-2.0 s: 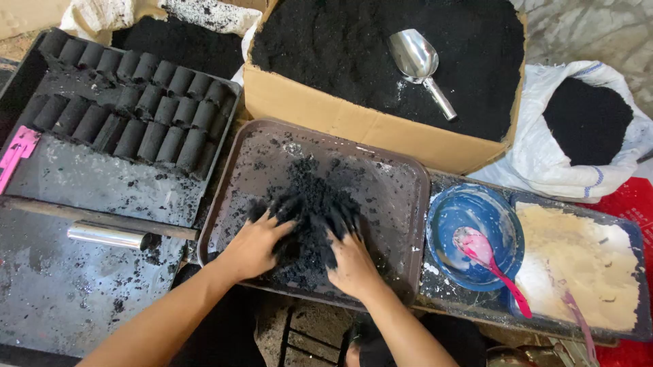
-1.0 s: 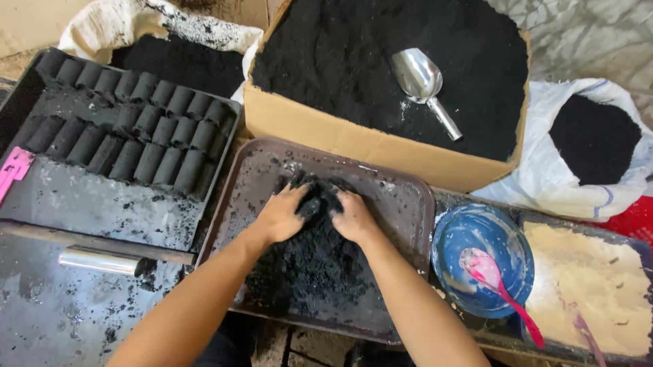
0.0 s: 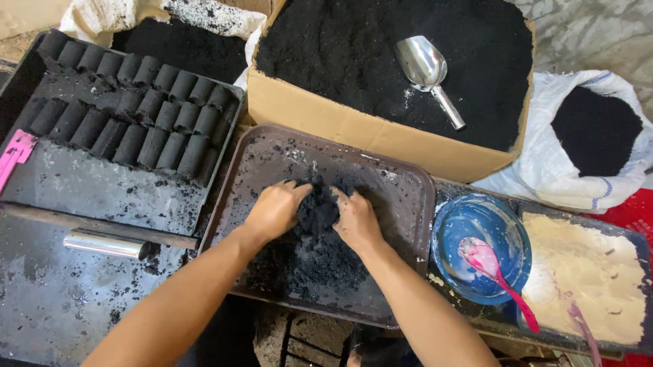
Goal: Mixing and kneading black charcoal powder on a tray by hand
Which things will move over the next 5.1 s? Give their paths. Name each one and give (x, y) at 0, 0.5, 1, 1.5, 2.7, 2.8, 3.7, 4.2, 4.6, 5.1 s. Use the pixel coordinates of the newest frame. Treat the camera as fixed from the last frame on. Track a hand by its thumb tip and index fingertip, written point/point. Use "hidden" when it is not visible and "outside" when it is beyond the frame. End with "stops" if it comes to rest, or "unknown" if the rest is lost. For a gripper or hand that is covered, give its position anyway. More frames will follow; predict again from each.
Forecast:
left hand: (298, 203)/(310, 191) (289, 236)/(307, 224) (288, 246)/(305, 214) (285, 248)/(304, 225) (323, 218)/(319, 190) (313, 263)/(311, 214) (294, 203)/(307, 194) (295, 220)/(303, 207) (286, 227)/(301, 205) (284, 229)/(309, 198)
right hand: (340, 222)/(335, 191) (343, 251)/(338, 228) (345, 253)/(347, 212) (338, 263)/(334, 236) (326, 225)/(325, 202) (338, 262)/(334, 232) (346, 223)/(342, 197) (343, 229)/(343, 221) (350, 239)/(348, 208) (337, 245)/(333, 208)

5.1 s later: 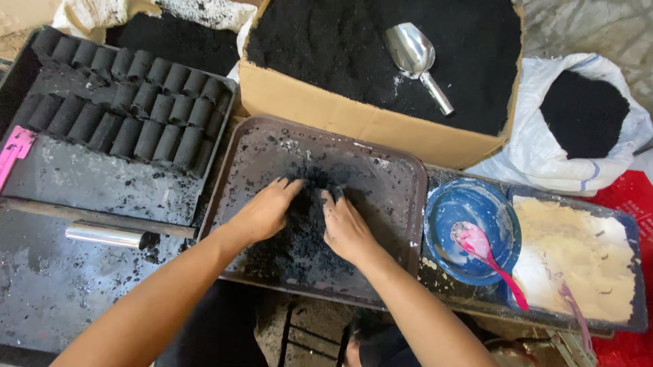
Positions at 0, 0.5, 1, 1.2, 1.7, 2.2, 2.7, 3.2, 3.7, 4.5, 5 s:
left hand: (277, 213)/(300, 182) (272, 214)/(284, 191) (267, 261)/(284, 218) (278, 238)/(291, 200) (284, 194)/(299, 183) (282, 207)/(295, 190) (290, 209)/(299, 190) (287, 203)/(298, 174) (288, 213)/(299, 174) (285, 230)/(303, 205) (283, 210)/(280, 181)
right hand: (329, 227)/(324, 191) (331, 215)/(326, 191) (332, 264)/(322, 223) (315, 239)/(310, 202) (328, 214)/(326, 186) (336, 217)/(333, 207) (341, 220)/(341, 215) (337, 217)/(330, 205) (337, 223)/(336, 199) (338, 249)/(332, 232) (358, 221)/(363, 212)

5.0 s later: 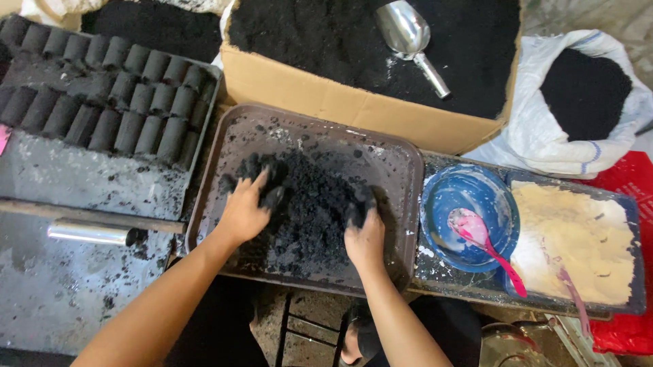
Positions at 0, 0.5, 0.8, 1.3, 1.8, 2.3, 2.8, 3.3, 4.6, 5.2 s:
left hand: (272, 202)/(268, 172) (264, 164)/(263, 142) (267, 154)/(274, 149) (298, 196)/(310, 182) (280, 225)/(298, 207) (302, 239)/(281, 176) (270, 219)/(292, 185) (279, 190)/(294, 174) (271, 207)/(291, 191) (293, 224)/(273, 183)
right hand: (350, 211)/(355, 202) (362, 180)/(365, 174) (315, 173)/(313, 165) (297, 188)/(314, 180) (319, 181)/(315, 178) (307, 202)/(303, 191) (324, 227)/(314, 194) (326, 209)/(324, 182) (330, 230)/(321, 216) (328, 242)/(333, 228)

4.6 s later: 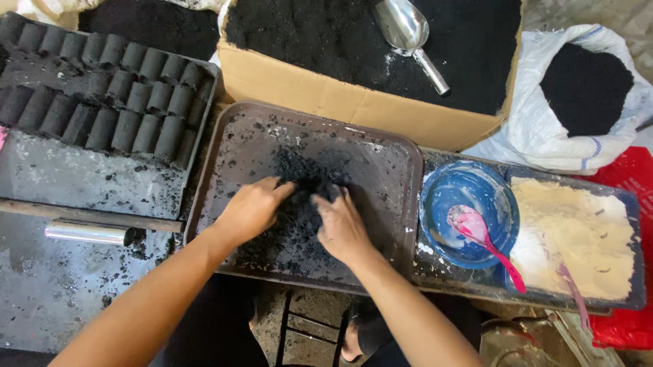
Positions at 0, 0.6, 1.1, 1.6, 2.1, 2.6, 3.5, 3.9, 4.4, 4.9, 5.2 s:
left hand: (269, 205)/(290, 189) (292, 222)/(271, 181) (300, 168)/(294, 157) (275, 216)/(295, 186) (268, 204)/(295, 180) (254, 248)/(274, 198) (222, 217)/(248, 171) (227, 208)/(251, 172) (220, 200)/(235, 161) (205, 184)/(219, 147) (209, 183)/(222, 143)
right hand: (329, 228)/(320, 213) (327, 240)/(332, 226) (307, 192)/(315, 175) (325, 232)/(317, 191) (328, 214)/(317, 181) (346, 251)/(337, 220) (280, 242)/(285, 198) (257, 251)/(248, 211) (253, 236)/(261, 190) (223, 254)/(221, 194) (208, 239)/(205, 206)

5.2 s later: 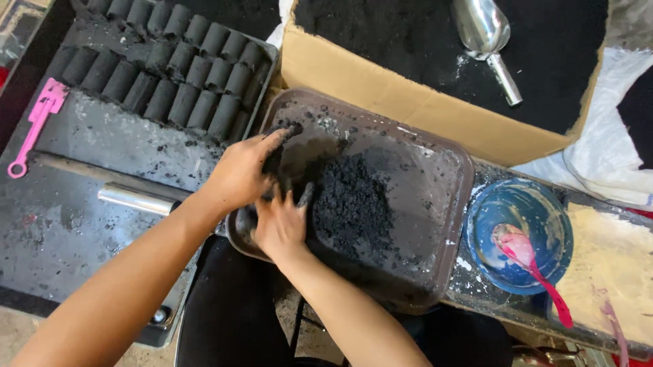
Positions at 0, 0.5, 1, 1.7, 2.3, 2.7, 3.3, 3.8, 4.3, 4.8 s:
damp black charcoal mixture: (349, 204) (330, 200) (351, 199) (352, 205) (350, 200) (360, 205) (356, 207) (353, 207) (351, 200) (345, 207)
left hand: (269, 171)/(288, 132) (277, 194)/(268, 151) (336, 186)/(331, 163) (317, 235)/(338, 183) (330, 188)/(349, 170) (342, 182)/(359, 172) (336, 183)/(343, 181) (319, 185)/(343, 169) (319, 203)/(344, 178) (310, 236)/(331, 187)
right hand: (257, 225)/(256, 192) (326, 232)/(340, 178) (362, 219)/(369, 209) (376, 241)/(364, 198) (368, 206)/(369, 176) (384, 210)/(387, 176) (384, 209)/(383, 187) (378, 209)/(377, 186) (377, 206)/(376, 173) (370, 246)/(359, 193)

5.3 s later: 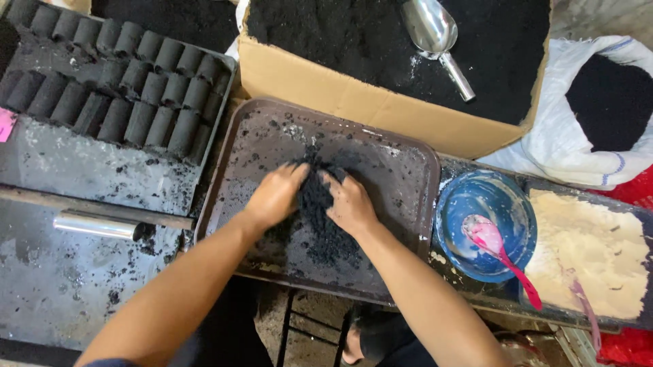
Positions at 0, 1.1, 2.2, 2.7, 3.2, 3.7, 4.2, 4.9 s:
left hand: (292, 195)/(306, 168) (280, 193)/(312, 170) (300, 204)/(305, 185) (295, 194)/(311, 182) (279, 194)/(307, 174) (284, 228)/(303, 217) (323, 253)/(313, 176) (310, 210)/(305, 173)
right hand: (330, 211)/(323, 176) (346, 216)/(343, 178) (342, 200)/(341, 180) (350, 202)/(348, 183) (347, 209)/(343, 198) (338, 239)/(336, 219) (324, 227)/(340, 197) (321, 208)/(319, 178)

